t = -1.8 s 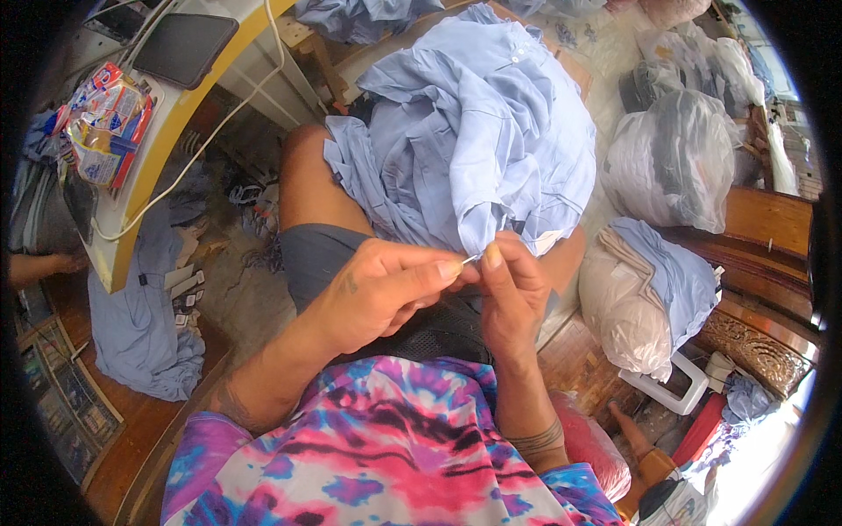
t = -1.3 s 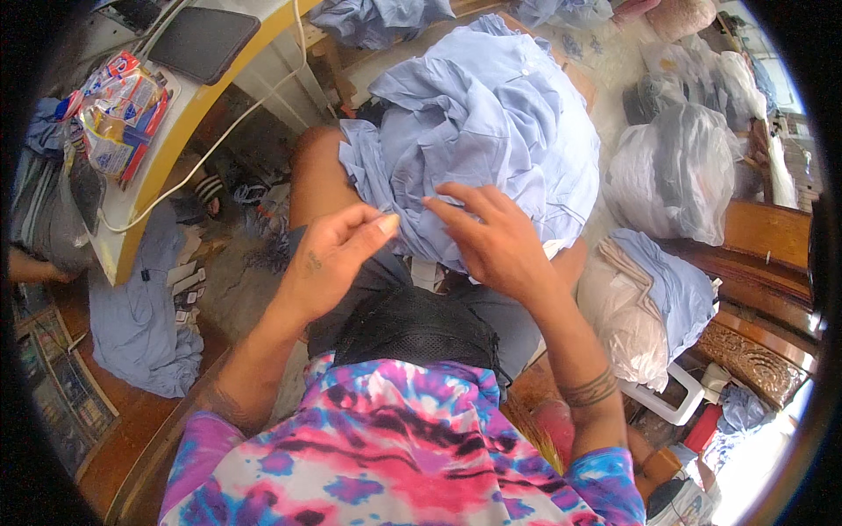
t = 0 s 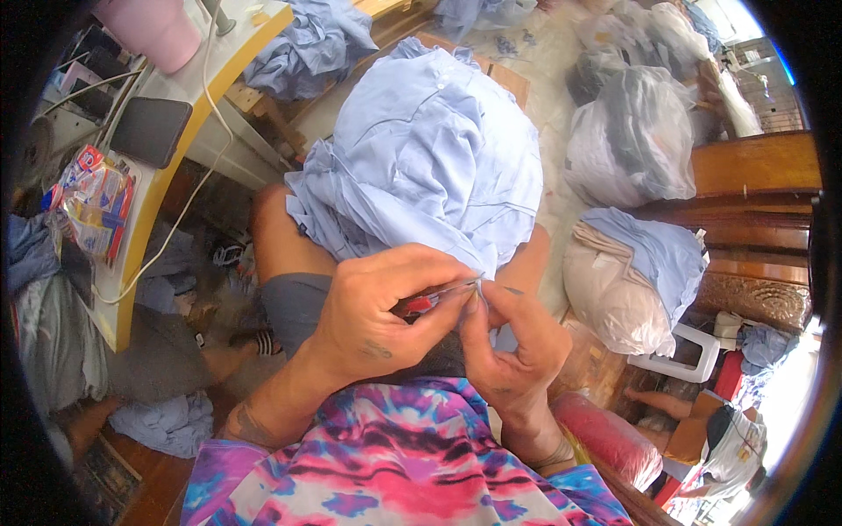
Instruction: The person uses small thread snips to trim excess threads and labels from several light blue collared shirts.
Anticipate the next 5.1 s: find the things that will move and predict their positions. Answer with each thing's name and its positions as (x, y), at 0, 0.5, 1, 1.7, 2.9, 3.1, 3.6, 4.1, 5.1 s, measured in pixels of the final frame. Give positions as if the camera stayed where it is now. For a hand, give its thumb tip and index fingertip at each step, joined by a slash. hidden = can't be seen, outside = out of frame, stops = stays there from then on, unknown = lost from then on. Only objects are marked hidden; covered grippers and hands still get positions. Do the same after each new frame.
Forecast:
red-handled thread snips: (429, 299) (433, 261) (434, 233) (449, 247) (418, 220) (412, 208) (410, 228) (399, 226) (383, 239)
light blue collared shirt: (414, 204) (422, 205) (424, 195) (424, 192) (402, 185) (398, 183) (387, 192) (369, 191) (359, 198)
left hand: (457, 292)/(465, 271) (465, 274)/(467, 267) (474, 245)/(472, 247) (466, 250)/(460, 238) (454, 220)/(449, 217) (438, 209)/(442, 222) (396, 226)/(421, 233) (387, 230)/(418, 239) (377, 245)/(400, 252)
right hand: (474, 301)/(482, 284) (499, 286)/(493, 275) (503, 260)/(490, 252) (497, 235)/(486, 231) (469, 242)/(462, 232) (466, 243)/(455, 237) (452, 225)/(446, 221) (428, 224)/(423, 223) (415, 243)/(414, 236)

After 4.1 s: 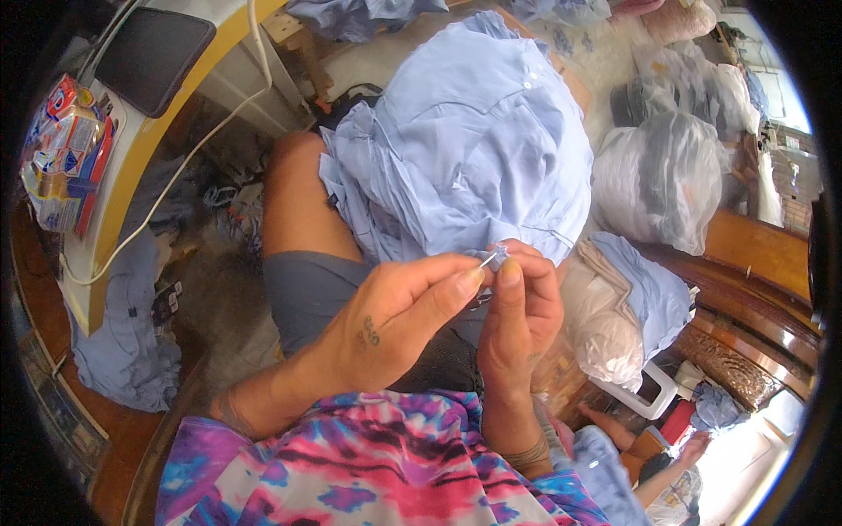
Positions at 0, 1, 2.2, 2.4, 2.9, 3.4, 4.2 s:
red-handled thread snips: (479, 266) (461, 281) (439, 292) (421, 307) (453, 339) (438, 336) (431, 324)
light blue collared shirt: (445, 204) (431, 210) (459, 263) (459, 263) (451, 257) (450, 256) (442, 250)
left hand: (473, 276)/(489, 280) (458, 292)/(473, 296) (479, 323)/(472, 324) (479, 328)/(473, 325) (460, 358)/(470, 347) (456, 354)/(462, 334) (447, 341)/(450, 333)
right hand: (510, 271)/(499, 262) (488, 285)/(489, 277) (510, 340)/(490, 328) (523, 334)/(499, 324) (513, 326)/(498, 327) (503, 325)/(484, 323) (484, 324)/(468, 314)

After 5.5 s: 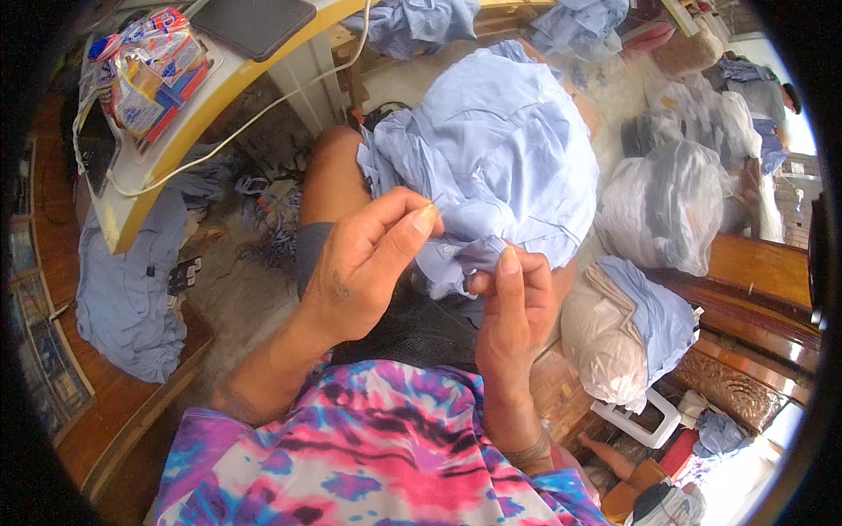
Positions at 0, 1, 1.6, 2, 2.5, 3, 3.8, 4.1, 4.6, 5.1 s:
red-handled thread snips: (429, 208) (424, 223) (296, 184) (176, 215) (95, 78) outside (429, 204) (468, 253) (464, 284) (485, 325)
light blue collared shirt: (463, 210) (471, 205) (482, 226) (479, 223) (472, 205) (610, 237) (524, 240) (540, 235) (543, 245) (531, 253)
left hand: (434, 221)/(440, 231) (472, 229)/(471, 235) (377, 164)/(361, 184) (284, 169)/(273, 182) outside/(275, 7) (565, 7)/(546, 19) (473, 209)/(468, 197) (507, 270)/(517, 254) (508, 293)/(507, 285) (504, 352)/(514, 309)
right hand: (509, 259)/(495, 255) (504, 252)/(481, 254) (515, 251)/(521, 231) (537, 213)/(543, 198) (534, 236)/(526, 236) (690, 239)/(682, 244) (507, 270)/(516, 262) (511, 287)/(521, 269) (511, 302)/(523, 283) (525, 310)/(524, 290)

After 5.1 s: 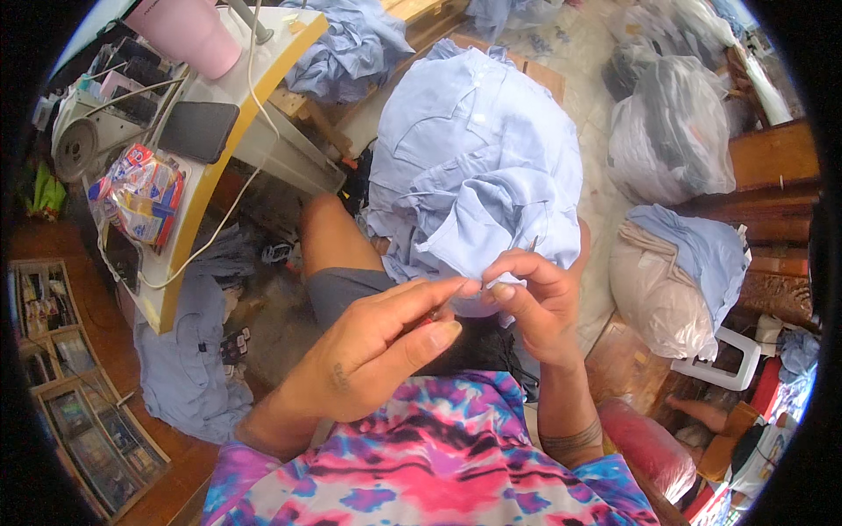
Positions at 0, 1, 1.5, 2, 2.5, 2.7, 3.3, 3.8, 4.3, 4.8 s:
red-handled thread snips: (432, 316) (434, 335) (433, 332) (424, 327) (417, 327) (414, 325) (420, 331) (415, 321) (412, 281) (414, 281)
left hand: (452, 337)/(467, 293) (458, 357)/(461, 300) (455, 355)/(458, 307) (449, 346)/(459, 326) (436, 337)/(442, 332) (432, 334)/(439, 330) (426, 334)/(437, 341) (416, 334)/(424, 328) (438, 285)/(434, 290) (449, 271)/(440, 270)
right hand: (492, 292)/(484, 272) (489, 305)/(478, 282) (488, 306)/(476, 283) (496, 309)/(470, 296) (478, 314)/(455, 302) (473, 314)/(452, 301) (472, 323)/(449, 312) (468, 317)/(448, 299) (470, 304)/(467, 286) (454, 313)/(472, 324)

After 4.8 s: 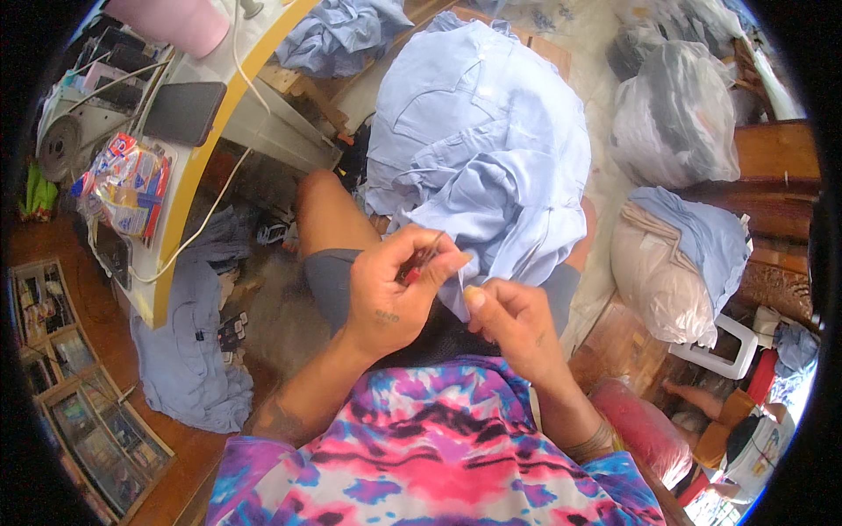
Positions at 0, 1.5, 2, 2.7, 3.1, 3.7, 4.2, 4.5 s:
red-handled thread snips: (420, 266) (417, 303) (408, 301) (398, 286) (403, 268) (400, 284) (379, 251) (394, 263)
left hand: (457, 255)/(447, 254) (442, 313)/(433, 269) (436, 307)/(427, 272) (431, 293)/(422, 263) (439, 270)/(431, 264) (437, 286)/(432, 273) (412, 248)/(419, 256) (435, 254)/(434, 253)
right hand: (461, 298)/(480, 310) (477, 282)/(476, 258) (469, 286)/(465, 262) (469, 285)/(476, 274) (472, 289)/(480, 281) (469, 286)/(470, 275) (458, 287)/(462, 275) (462, 281)/(462, 271)

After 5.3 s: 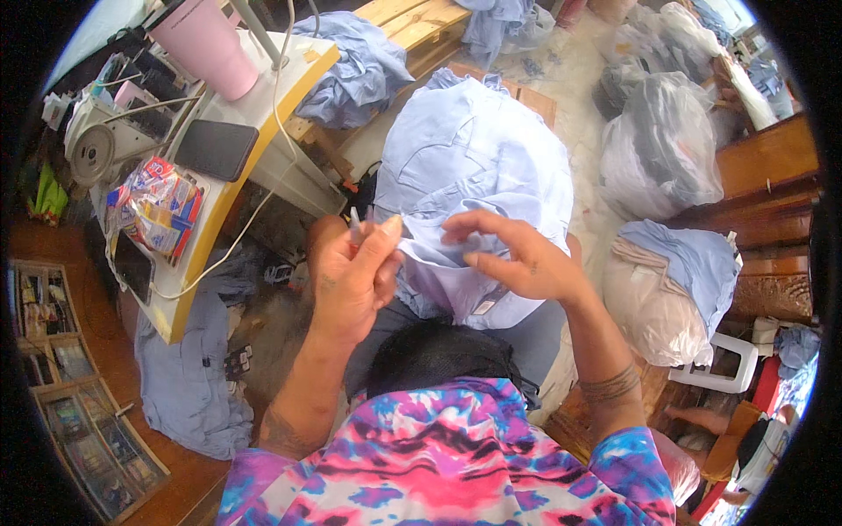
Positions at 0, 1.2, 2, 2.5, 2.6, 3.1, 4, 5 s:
red-handled thread snips: (357, 234) (379, 286) (397, 310) (399, 319) (415, 322) (415, 327) (413, 327) (418, 318)
light blue collared shirt: (460, 256) (479, 246) (480, 245) (478, 251) stops
left hand: (383, 226)/(379, 249) (413, 294)/(406, 284) (432, 306)/(426, 303) (416, 320)/(425, 308) (411, 320)/(434, 311) (432, 329)/(433, 308) (431, 334)/(426, 306) (423, 326)/(430, 309)
right hand: (478, 264)/(456, 233) (530, 253)/(553, 207) (464, 307)/(432, 318) (456, 288)/(443, 296) (459, 290)/(444, 300) (458, 293)/(440, 293) stops

